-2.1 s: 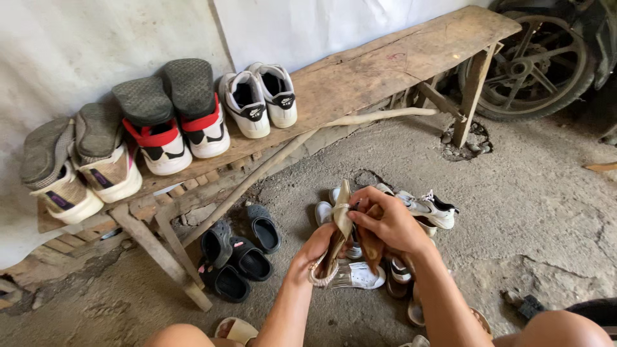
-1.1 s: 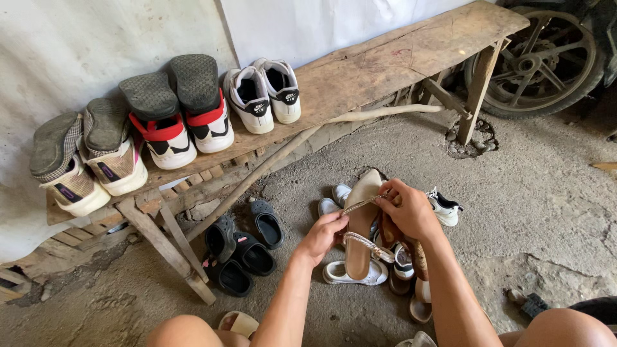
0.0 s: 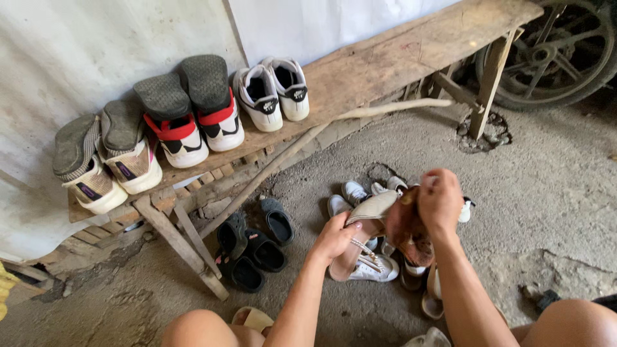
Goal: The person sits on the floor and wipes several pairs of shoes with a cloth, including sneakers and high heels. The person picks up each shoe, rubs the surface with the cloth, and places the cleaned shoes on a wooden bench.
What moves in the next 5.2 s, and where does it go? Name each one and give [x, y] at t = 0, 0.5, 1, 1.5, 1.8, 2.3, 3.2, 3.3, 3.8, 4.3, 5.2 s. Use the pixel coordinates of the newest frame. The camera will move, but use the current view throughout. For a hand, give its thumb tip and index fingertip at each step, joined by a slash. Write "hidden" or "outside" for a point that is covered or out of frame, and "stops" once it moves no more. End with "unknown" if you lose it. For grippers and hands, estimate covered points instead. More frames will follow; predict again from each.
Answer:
beige pointed high-heel shoe: [362, 229] [349, 225] [359, 222] [337, 245] [327, 184] [343, 194] [335, 199] [323, 196] [331, 202] [348, 227] [345, 218]
brown cloth: [407, 227] [407, 274] [404, 253] [333, 206] [322, 200] [347, 233] [343, 229] [348, 236] [354, 253] [345, 215] [405, 212]
left hand: [358, 224]/[358, 217] [342, 210]/[350, 212] [359, 225]/[354, 208] [324, 204]/[334, 201] [313, 194]/[318, 191] [331, 205]/[328, 199] [325, 202]/[329, 200] [318, 198]/[323, 195] [324, 204]/[329, 200] [341, 225]/[344, 211] [341, 211]/[343, 210]
right hand: [419, 177]/[425, 175] [369, 239]/[370, 228] [384, 199]/[389, 193] [336, 201]/[338, 182] [330, 227]/[326, 206] [343, 240]/[342, 225] [352, 238]/[352, 222] [351, 241]/[352, 227] [359, 251]/[358, 239] [352, 224]/[350, 206] [406, 199]/[385, 197]

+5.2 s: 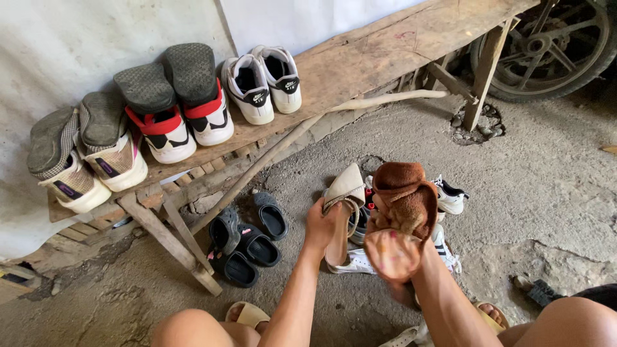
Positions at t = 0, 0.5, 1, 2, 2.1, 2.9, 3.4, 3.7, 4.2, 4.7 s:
beige pointed high-heel shoe: [342, 210] [345, 212] [328, 191] [332, 187] [325, 186] [332, 186] [345, 191] [315, 188] [319, 189] [309, 188]
brown cloth: [403, 202] [386, 201] [342, 224] [341, 218] [334, 217] [348, 219] [350, 234] [337, 250] [345, 247] [333, 222]
left hand: [338, 203]/[340, 202] [339, 207]/[340, 200] [319, 197]/[321, 191] [323, 198]/[327, 192] [317, 196]/[322, 191] [327, 198]/[327, 189] [337, 201]/[339, 191] [307, 192]/[309, 184] [311, 191]/[320, 187] [298, 192]/[304, 184]
right hand: [403, 190]/[382, 187] [400, 186]/[395, 179] [353, 225]/[345, 207] [336, 231]/[331, 207] [333, 235]/[328, 209] [349, 225]/[343, 197] [348, 219]/[348, 205] [339, 241]/[334, 223] [347, 233]/[344, 223] [340, 229]/[338, 213]

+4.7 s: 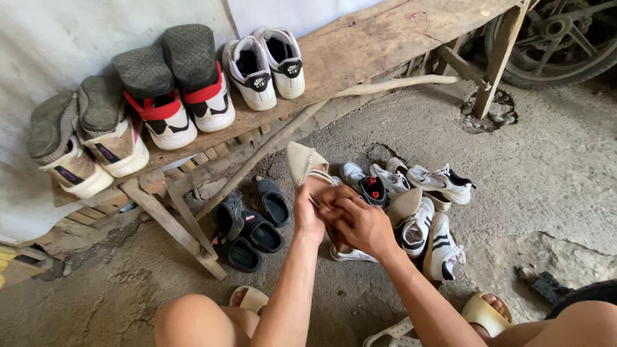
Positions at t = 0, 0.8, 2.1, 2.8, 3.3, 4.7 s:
beige pointed high-heel shoe: [311, 178] [315, 195] [338, 197] [341, 198] [338, 187] [339, 169]
brown cloth: [335, 214] [344, 256] [361, 236] [363, 233] [358, 239] [375, 220]
left hand: [301, 182]/[307, 175] [310, 183]/[315, 188] [333, 190]/[329, 188] [336, 192]/[335, 187] [339, 200]/[328, 186] [332, 188]/[319, 174]
right hand: [342, 221]/[340, 205] [330, 231]/[324, 216] [347, 205]/[359, 198] [352, 200]/[356, 200] [346, 214]/[349, 210] [366, 194]/[373, 197]

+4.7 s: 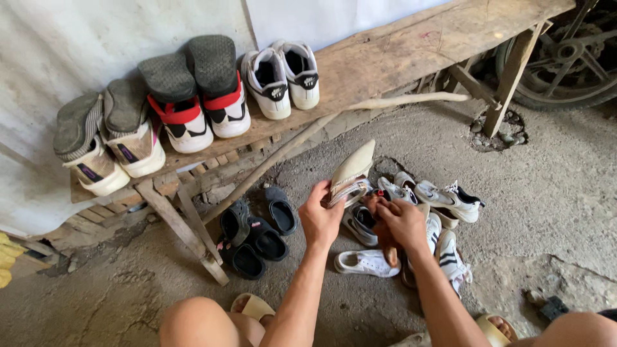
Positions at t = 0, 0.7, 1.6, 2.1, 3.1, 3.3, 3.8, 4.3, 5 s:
beige pointed high-heel shoe: [351, 178] [373, 187] [375, 190] [379, 191] [320, 173] [309, 134] [325, 34] [330, 32] [293, 46]
brown cloth: [385, 231] [398, 223] [400, 216] [368, 224] [343, 253] [329, 230] [333, 117] [341, 109] [328, 92]
left hand: [344, 197]/[331, 182] [360, 206]/[349, 189] [359, 208]/[350, 191] [357, 211]/[353, 197] [315, 175]/[325, 174] [311, 148]/[319, 146] [306, 89]/[294, 70] [300, 59]/[298, 65] [291, 83]/[289, 82]
right hand: [376, 205]/[383, 208] [406, 195]/[406, 197] [411, 194]/[413, 202] [366, 204]/[372, 201] [346, 207]/[333, 219] [336, 181]/[328, 192] [344, 66]/[344, 79] [347, 62]/[352, 80] [301, 65]/[323, 70]

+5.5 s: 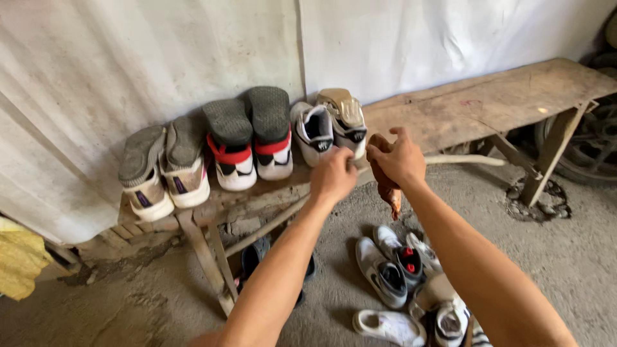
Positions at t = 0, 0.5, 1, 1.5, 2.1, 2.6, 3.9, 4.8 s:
beige pointed high-heel shoe: [432, 292] [432, 292] [432, 292] [432, 292] [451, 243] [442, 243] [443, 247] [399, 248]
brown cloth: [385, 173] [417, 256] [453, 284] [438, 307] [426, 281] [425, 279] [415, 288] [399, 299]
left hand: [354, 169]/[351, 160] [403, 250]/[404, 235] [381, 276]/[379, 277] [379, 275]/[378, 261] [397, 265]/[392, 236] [398, 266]/[390, 242] [415, 266]/[406, 248] [375, 259]/[371, 263]
right hand: [366, 149]/[393, 133] [407, 240]/[409, 230] [457, 272]/[459, 267] [444, 276]/[452, 265] [438, 258]/[449, 254] [435, 256]/[436, 253] [423, 267]/[420, 261] [403, 270]/[388, 244]

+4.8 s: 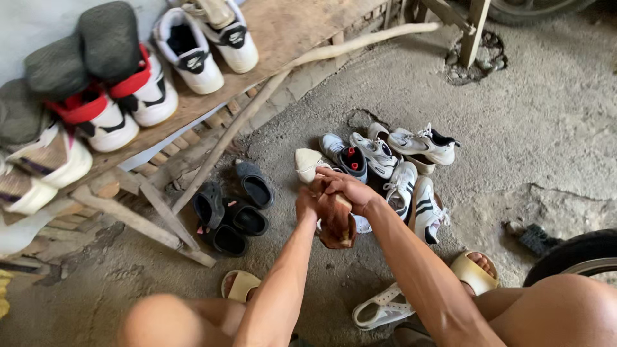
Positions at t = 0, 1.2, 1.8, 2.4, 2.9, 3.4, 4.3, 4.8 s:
beige pointed high-heel shoe: [313, 172] [299, 174] [284, 187] [279, 182] [273, 187] [275, 196] [294, 191] [298, 184]
brown cloth: [335, 217] [333, 225] [326, 227] [309, 221] [298, 210] [289, 226] [311, 239] [290, 199]
left hand: [317, 187]/[316, 191] [299, 190]/[302, 202] [239, 190]/[277, 169] [229, 196]/[278, 168] [218, 197]/[270, 168] [268, 186]/[291, 167] [261, 182]/[289, 172] [304, 215]/[308, 202]
right hand: [331, 190]/[316, 169] [320, 193]/[325, 191] [328, 180]/[325, 169] [312, 185]/[304, 170] [302, 210]/[297, 178] [298, 211]/[277, 177] [321, 207]/[299, 193] [321, 205]/[306, 200]

